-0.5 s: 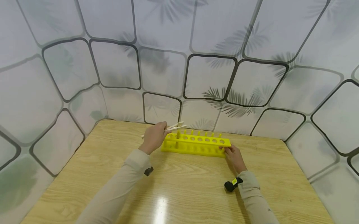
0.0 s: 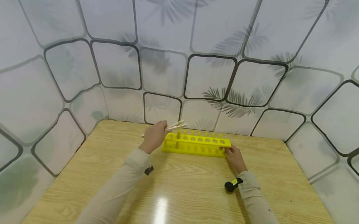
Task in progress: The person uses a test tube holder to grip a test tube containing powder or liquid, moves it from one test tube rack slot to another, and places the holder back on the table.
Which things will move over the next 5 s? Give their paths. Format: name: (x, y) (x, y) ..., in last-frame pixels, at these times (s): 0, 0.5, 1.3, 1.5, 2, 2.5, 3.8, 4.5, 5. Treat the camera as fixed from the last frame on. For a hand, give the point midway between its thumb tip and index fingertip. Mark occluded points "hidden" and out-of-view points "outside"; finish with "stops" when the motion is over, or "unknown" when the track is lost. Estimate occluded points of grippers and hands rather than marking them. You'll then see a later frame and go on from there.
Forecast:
wooden test tube holder: (165, 129) (165, 129) (163, 126) (162, 126) (162, 127) (159, 127) (137, 137) (120, 151) (117, 154)
left hand: (169, 131) (169, 131) (166, 127) (166, 127) (165, 127) (164, 126) (140, 138) (126, 150) (123, 155)
right hand: (222, 146) (222, 146) (222, 145) (222, 145) (222, 146) (222, 146) (228, 145) (233, 145) (230, 147)

